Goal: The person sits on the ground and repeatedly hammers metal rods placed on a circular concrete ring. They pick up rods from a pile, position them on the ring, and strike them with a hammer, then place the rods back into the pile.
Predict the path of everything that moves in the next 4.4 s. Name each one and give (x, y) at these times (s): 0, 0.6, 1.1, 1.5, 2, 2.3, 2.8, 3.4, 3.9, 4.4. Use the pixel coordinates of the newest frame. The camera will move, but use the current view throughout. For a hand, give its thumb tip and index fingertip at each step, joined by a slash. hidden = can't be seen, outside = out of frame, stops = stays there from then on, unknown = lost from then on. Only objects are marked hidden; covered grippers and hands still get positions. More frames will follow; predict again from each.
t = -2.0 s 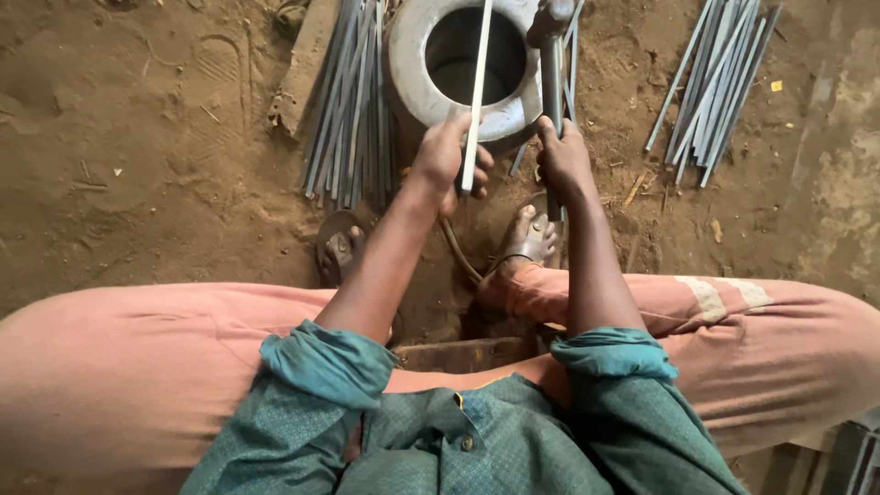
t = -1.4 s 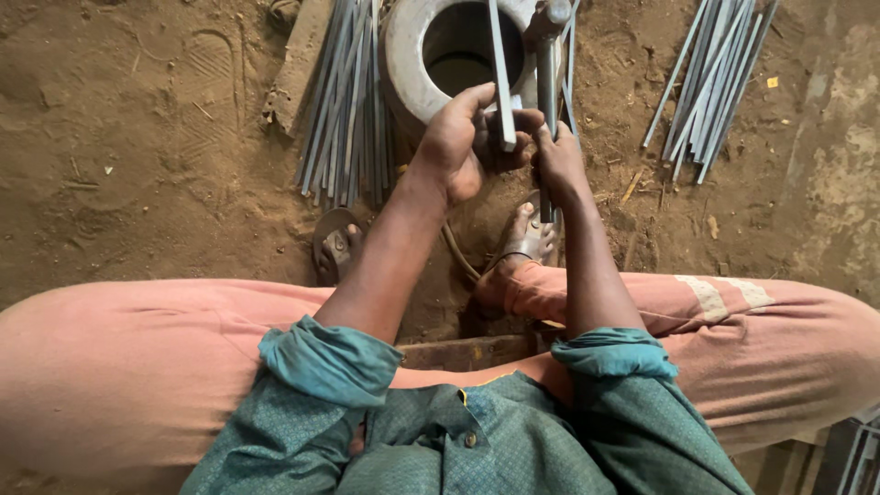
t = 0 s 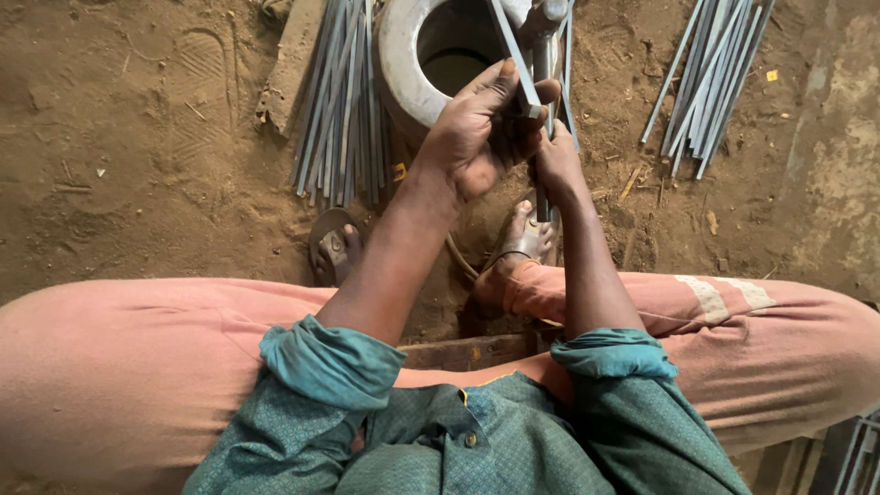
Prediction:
metal-handled hammer: (545, 85) (544, 79) (545, 90) (543, 92) (563, 76) (551, 58) (572, 42) (581, 30) (554, 73) (547, 84)
thin square metal rod: (509, 39) (509, 36) (507, 37) (490, 54) (467, 62) (466, 62) (469, 60) (465, 67) (432, 59) (460, 68)
left hand: (501, 63)/(530, 67) (509, 62)/(537, 90) (509, 78)/(531, 92) (494, 109)/(506, 118) (441, 138)/(440, 145) (445, 140)/(439, 126) (431, 156)/(428, 156) (415, 181)/(415, 183) (428, 167)/(429, 175) (462, 155)/(465, 168)
right hand: (534, 116)/(533, 127) (534, 120)/(531, 125) (537, 122)/(532, 126) (534, 119)/(532, 132) (557, 83)/(539, 104) (529, 87)/(529, 96) (550, 67)/(545, 87) (563, 51)/(553, 74) (543, 100)/(543, 126) (540, 108)/(534, 132)

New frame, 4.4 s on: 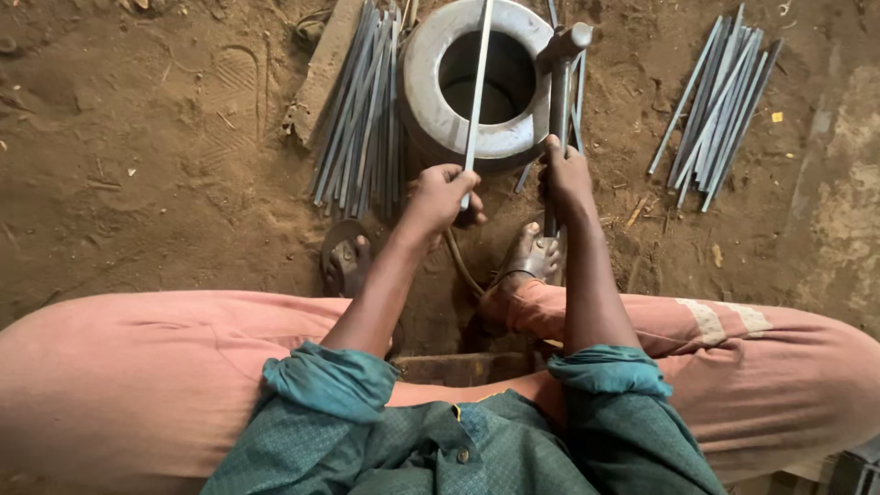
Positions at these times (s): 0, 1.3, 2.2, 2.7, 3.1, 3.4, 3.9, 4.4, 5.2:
metal-handled hammer: (560, 113) (561, 105) (560, 112) (548, 113) (489, 169) (486, 146) (486, 129) (486, 175) (483, 168)
thin square metal rod: (477, 94) (492, 103) (521, 63) (522, 65) (487, 76) (539, 86) (584, 114) stops
left hand: (475, 175)/(476, 187) (488, 178)/(495, 191) (479, 76)/(550, 110) (512, 90)/(542, 120) (486, 151)/(488, 165) (523, 162)/(528, 177) (587, 146)/(555, 135) (354, 484)/(329, 475) (363, 476)/(365, 458)
right hand: (551, 135)/(544, 157) (555, 129)/(551, 152) (549, 153)/(537, 160) (530, 160)/(521, 173) (475, 191)/(471, 200) (471, 190)/(461, 210) (470, 190)/(466, 212) (465, 200)/(458, 218) (463, 188)/(457, 207)

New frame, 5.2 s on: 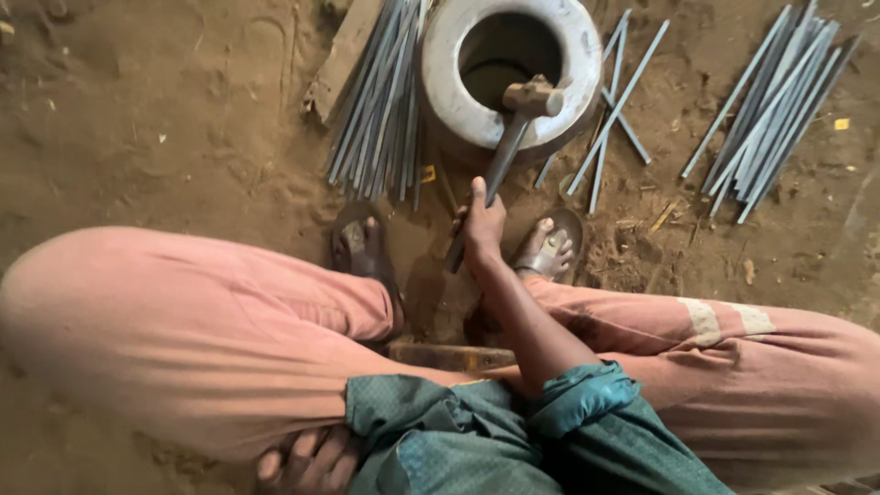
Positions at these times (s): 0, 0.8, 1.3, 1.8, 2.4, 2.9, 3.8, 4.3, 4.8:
metal-handled hammer: (503, 158) (500, 148) (498, 153) (510, 180) (501, 163) (503, 155) (530, 191) (520, 196) (506, 190)
thin square metal rod: hidden hidden hidden hidden hidden hidden hidden (379, 94) (403, 63)
left hand: (349, 449)/(354, 432) (238, 404)/(229, 392) (286, 373)/(278, 360) (324, 321)/(318, 310) (387, 262)/(381, 256) (408, 247)/(400, 238) (369, 172)/(349, 166) (379, 171)/(366, 172) (384, 138)/(402, 139)
right hand: (480, 178)/(473, 196) (480, 163)/(470, 183) (478, 178)/(473, 201) (486, 218)/(482, 238) (485, 185)/(479, 207) (483, 176)/(478, 198) (511, 222)/(507, 236) (504, 227)/(497, 237) (494, 216)/(487, 228)

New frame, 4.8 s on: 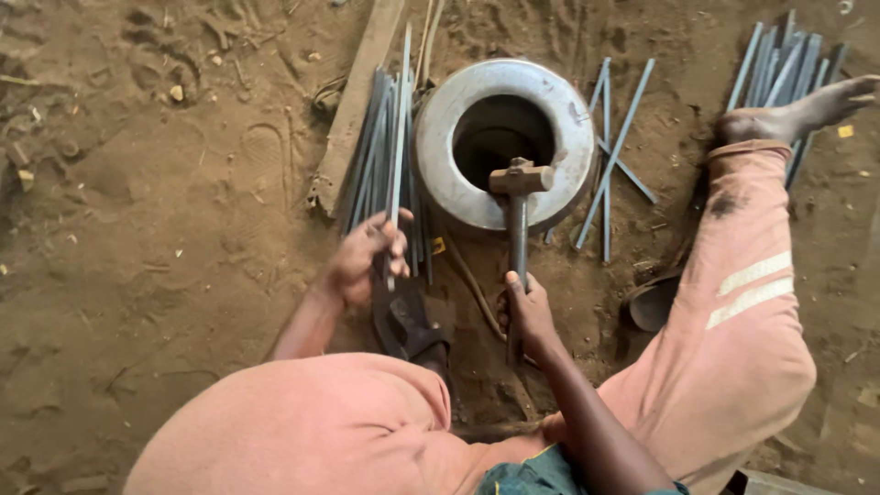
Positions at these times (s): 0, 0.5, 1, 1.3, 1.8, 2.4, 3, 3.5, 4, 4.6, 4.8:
metal-handled hammer: (517, 245) (515, 240) (520, 242) (525, 243) (662, 75) (593, 149) (597, 205) (668, 82) (612, 209) (590, 214) (584, 221)
thin square metal rod: (399, 148) (470, 194) (481, 185) (496, 177) (481, 177) (482, 170) (471, 162) (469, 165) (464, 168) (519, 174) (526, 166)
left hand: (392, 222)/(409, 217) (453, 263)/(477, 258) (469, 247)/(497, 247) (494, 234)/(516, 235) (450, 251)/(446, 274) (450, 237)/(448, 259) (419, 213)/(406, 229) (411, 217)/(398, 235) (410, 221)/(398, 226) (507, 253)/(512, 243) (518, 240)/(523, 230)
right hand: (510, 273)/(505, 283) (512, 268)/(501, 273) (516, 270)/(506, 275) (520, 272)/(512, 271) (601, 148)/(618, 126) (582, 185)/(591, 188) (583, 223)/(582, 234) (634, 127)/(629, 128) (597, 237)/(599, 248) (580, 247)/(582, 256) (575, 252)/(579, 262)

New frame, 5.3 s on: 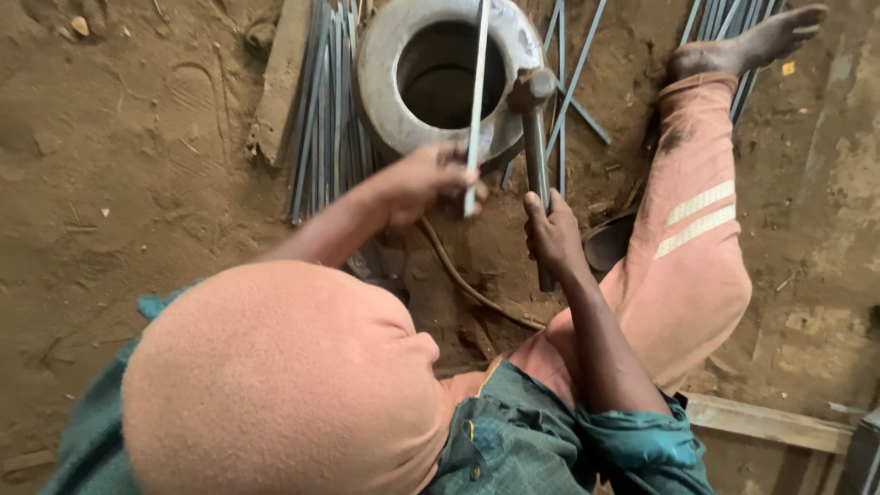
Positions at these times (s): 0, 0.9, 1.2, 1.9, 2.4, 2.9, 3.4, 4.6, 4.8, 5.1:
metal-handled hammer: (536, 162) (625, 217) (607, 211) (579, 197) (574, 175) outside (522, 16) (500, 46) (540, 49) (558, 147)
thin square metal rod: (478, 91) (459, 131) (443, 129) (431, 115) (422, 102) (380, 91) (380, 86) (376, 87) (374, 89) (403, 114)
left hand: (468, 177)/(472, 167) (377, 30)/outside (348, 44)/(336, 42) (399, 224)/(387, 228) (386, 180)/(376, 189) (326, 135)/(316, 163) (328, 129)/(320, 151) (319, 137)/(308, 162) (327, 138)/(318, 169) (371, 186)/(382, 205)
right hand: (529, 195)/(533, 207) (616, 224)/(602, 237) (602, 221)/(586, 233) (577, 212)/(561, 225) (569, 194)/(557, 207) outside (513, 46)/(517, 69) (508, 49)/(514, 60) (533, 78)/(538, 94) (546, 179)/(549, 192)

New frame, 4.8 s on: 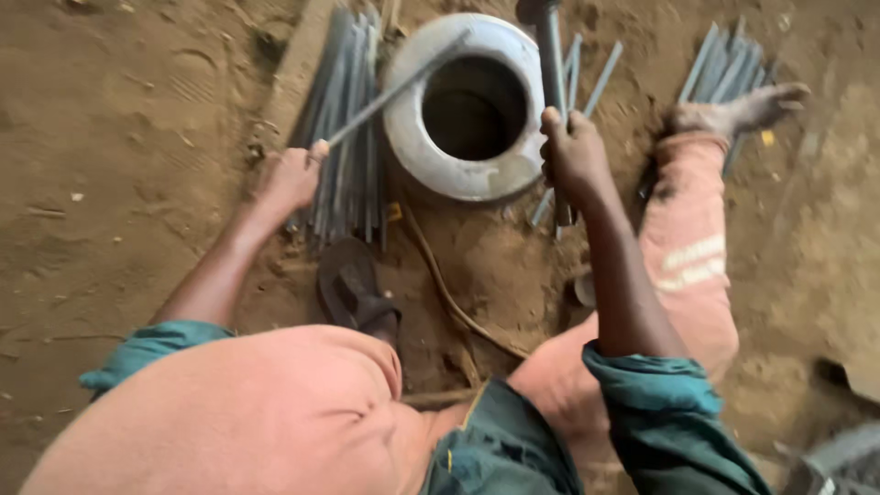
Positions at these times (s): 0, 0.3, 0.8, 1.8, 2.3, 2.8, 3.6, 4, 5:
metal-handled hammer: (554, 89) (558, 183) (541, 183) (539, 179) (539, 180) (538, 181) (540, 179) (539, 181) (557, 173)
thin square metal rod: (381, 100) (411, 131) (447, 143) (493, 103) (502, 103) (505, 106) (506, 116) (501, 113) (423, 120)
left hand: (328, 144)/(313, 173) (370, 198)/(378, 219) (429, 205)/(452, 206) (495, 135)/(514, 151) (502, 135)/(515, 155) (507, 136)/(513, 158) (509, 146)/(538, 142) (497, 142)/(516, 127) (395, 195)/(389, 203)
right hand: (545, 116)/(546, 130) (544, 212)/(545, 225) (531, 212)/(532, 224) (527, 209)/(528, 217) (526, 208)/(528, 218) (526, 209)/(527, 219) (526, 212)/(525, 219) (525, 209)/(525, 221) (556, 183)/(537, 192)

